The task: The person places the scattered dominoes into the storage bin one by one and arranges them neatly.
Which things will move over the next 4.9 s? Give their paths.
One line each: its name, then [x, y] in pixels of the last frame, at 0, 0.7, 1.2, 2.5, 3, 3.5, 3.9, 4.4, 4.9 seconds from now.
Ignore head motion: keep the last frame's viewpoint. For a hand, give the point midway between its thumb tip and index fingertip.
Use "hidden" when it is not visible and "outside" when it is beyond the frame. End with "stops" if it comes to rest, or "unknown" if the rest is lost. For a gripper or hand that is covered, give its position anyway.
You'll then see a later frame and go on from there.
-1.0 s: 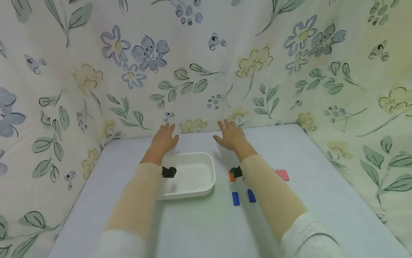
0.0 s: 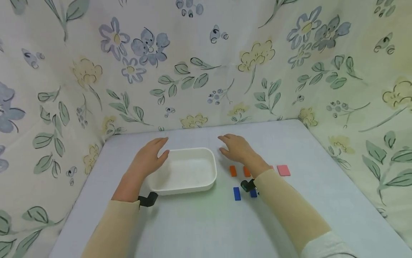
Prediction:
orange domino: [233, 171] [233, 171] [233, 171] [224, 163] [208, 160] [195, 160] [183, 164] [175, 166] [169, 165]
left hand: [166, 145] [154, 161] stops
right hand: [219, 144] [227, 167] [233, 172] [225, 165] [208, 163] [195, 163] [183, 166] [175, 168] [168, 167]

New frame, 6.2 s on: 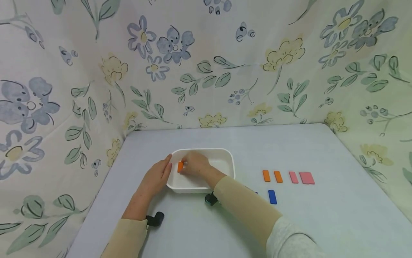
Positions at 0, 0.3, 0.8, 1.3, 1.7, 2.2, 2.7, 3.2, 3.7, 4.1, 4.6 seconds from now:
right hand: [181, 169] [180, 169] [182, 169] [186, 170] [200, 172] [218, 173] [233, 173] [246, 179] [259, 191] [259, 196] [257, 199]

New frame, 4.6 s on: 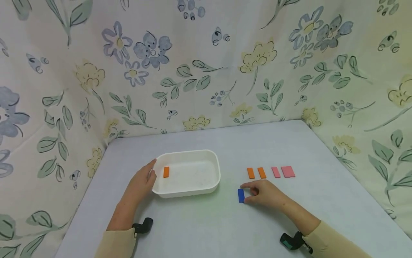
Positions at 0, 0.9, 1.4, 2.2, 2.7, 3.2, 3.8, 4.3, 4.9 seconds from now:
blue domino: [241, 196] [241, 194] [230, 183] [207, 173] [187, 173] [172, 178] [166, 181] [163, 184] [163, 184]
right hand: [242, 196] [242, 195] [232, 186] [208, 175] [188, 175] [172, 179] [165, 183] [164, 186] [163, 186]

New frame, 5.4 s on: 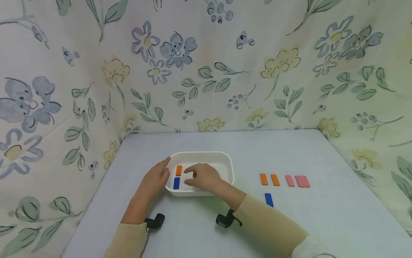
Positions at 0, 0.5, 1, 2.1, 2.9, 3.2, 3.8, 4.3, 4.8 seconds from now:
blue domino: [269, 200] [269, 200] [269, 200] [269, 200] [269, 200] [268, 200] [255, 190] [241, 181] [227, 174]
right hand: [184, 179] [199, 176] [219, 186] [263, 199] [269, 202] [269, 202] [256, 192] [242, 183] [227, 177]

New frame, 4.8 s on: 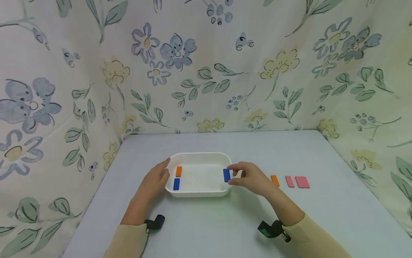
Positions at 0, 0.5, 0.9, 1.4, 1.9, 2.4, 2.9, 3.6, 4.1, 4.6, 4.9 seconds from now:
blue domino: [227, 175] [210, 176] [200, 178] [190, 180] [184, 182] stops
right hand: [227, 177] [210, 179] [200, 179] [190, 181] [184, 183] [182, 184] [182, 185] [182, 179] [188, 176] [198, 179] [208, 179]

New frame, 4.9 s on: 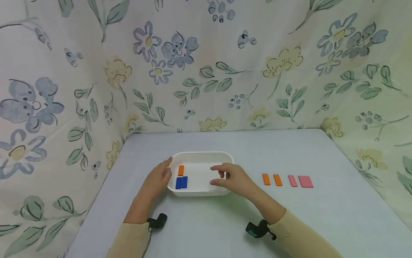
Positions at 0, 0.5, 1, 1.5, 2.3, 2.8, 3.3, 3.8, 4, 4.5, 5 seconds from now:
orange domino: [266, 179] [266, 179] hidden hidden [266, 178] [264, 176] [253, 171] [237, 168] [231, 168] [217, 169] [206, 170]
right hand: [210, 178] [224, 176] [239, 173] [255, 171] [267, 181] [266, 178] [254, 172] [239, 170] [232, 170] [218, 171] [207, 173]

